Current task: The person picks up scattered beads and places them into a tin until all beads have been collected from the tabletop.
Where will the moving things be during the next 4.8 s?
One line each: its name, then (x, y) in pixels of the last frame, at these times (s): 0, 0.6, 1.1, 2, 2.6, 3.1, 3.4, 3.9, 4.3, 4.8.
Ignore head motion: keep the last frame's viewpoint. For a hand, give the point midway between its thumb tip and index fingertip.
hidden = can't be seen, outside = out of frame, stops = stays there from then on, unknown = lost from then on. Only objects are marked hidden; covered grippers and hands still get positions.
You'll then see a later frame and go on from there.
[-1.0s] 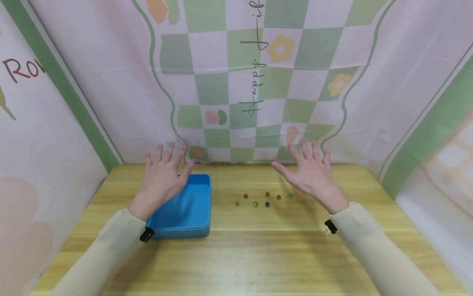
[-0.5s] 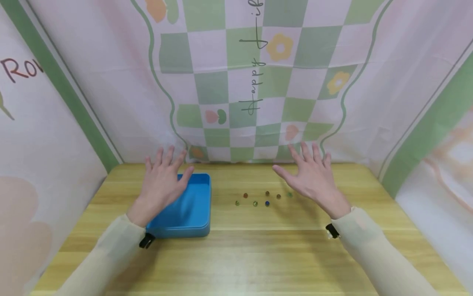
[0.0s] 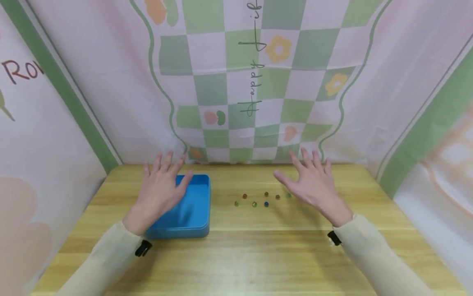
left hand: (198, 164) (194, 171) (189, 178) (177, 193) (161, 213) (163, 216) (163, 215) (164, 212) stops
right hand: (293, 161) (294, 168) (295, 176) (299, 187) (299, 190) (304, 188) (304, 188) (303, 192) stops

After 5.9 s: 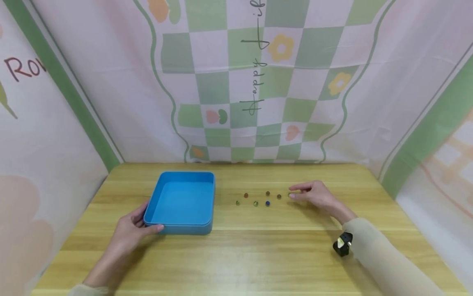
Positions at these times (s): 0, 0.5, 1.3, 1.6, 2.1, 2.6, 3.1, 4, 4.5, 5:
light green glass bead: (290, 195) (290, 195) (290, 195) (290, 194) (290, 195) (286, 193) (277, 191) (265, 188) (252, 186) (235, 186)
right hand: (299, 193) (301, 193) (300, 194) (300, 194) (299, 195) (296, 192) (289, 192) (276, 189) (262, 188) (246, 186)

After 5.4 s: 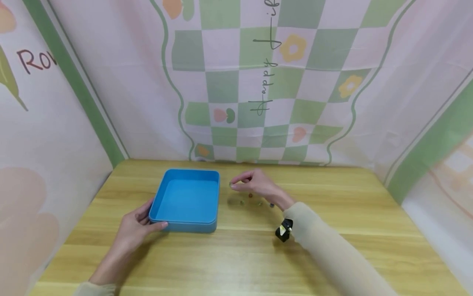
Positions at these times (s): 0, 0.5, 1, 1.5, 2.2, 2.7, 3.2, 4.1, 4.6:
light green glass bead: (231, 185) (219, 185) (209, 186) (203, 185) (200, 186) (199, 186) (198, 218) stops
right hand: (241, 186) (230, 185) (219, 186) (214, 186) (211, 186) (210, 186) (216, 180) (267, 181) (276, 193)

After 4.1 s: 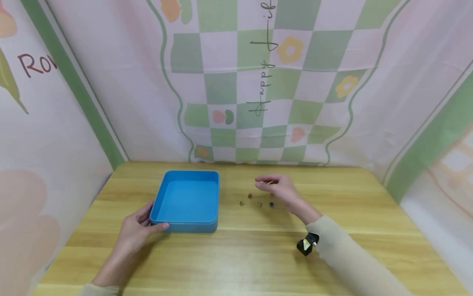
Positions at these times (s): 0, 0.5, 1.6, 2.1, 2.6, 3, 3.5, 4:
dark blue glass bead: (271, 204) (271, 204) (272, 203) (272, 203) (271, 203) (267, 198) (258, 194) (247, 191)
right hand: (266, 181) (275, 193) (280, 205) (280, 204) (281, 204) (277, 199) (268, 195) (257, 191)

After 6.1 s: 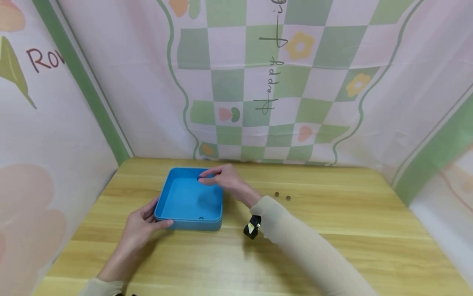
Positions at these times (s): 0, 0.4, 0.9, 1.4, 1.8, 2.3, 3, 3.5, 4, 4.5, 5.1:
dark blue glass bead: (199, 178) (193, 178) (186, 181) (183, 183) (182, 186) (182, 186) (178, 212) (178, 212) hidden hidden hidden
right hand: (210, 180) (203, 179) (197, 182) (194, 184) (193, 186) (193, 186) (203, 181) (230, 182) (251, 186) (271, 187) (295, 189)

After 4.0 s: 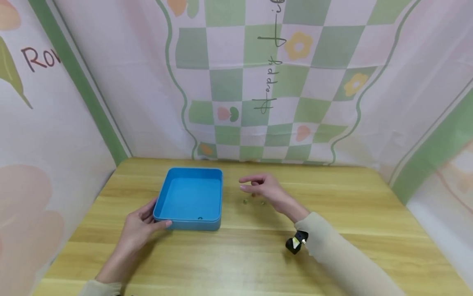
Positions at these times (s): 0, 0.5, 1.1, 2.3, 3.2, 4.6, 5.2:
amber brown glass bead: (287, 197) (287, 197) (287, 197) (286, 197) (283, 195) (246, 184) (227, 182)
right hand: (249, 185) (270, 186) (294, 188) (294, 196) (293, 194) (256, 184) (238, 182)

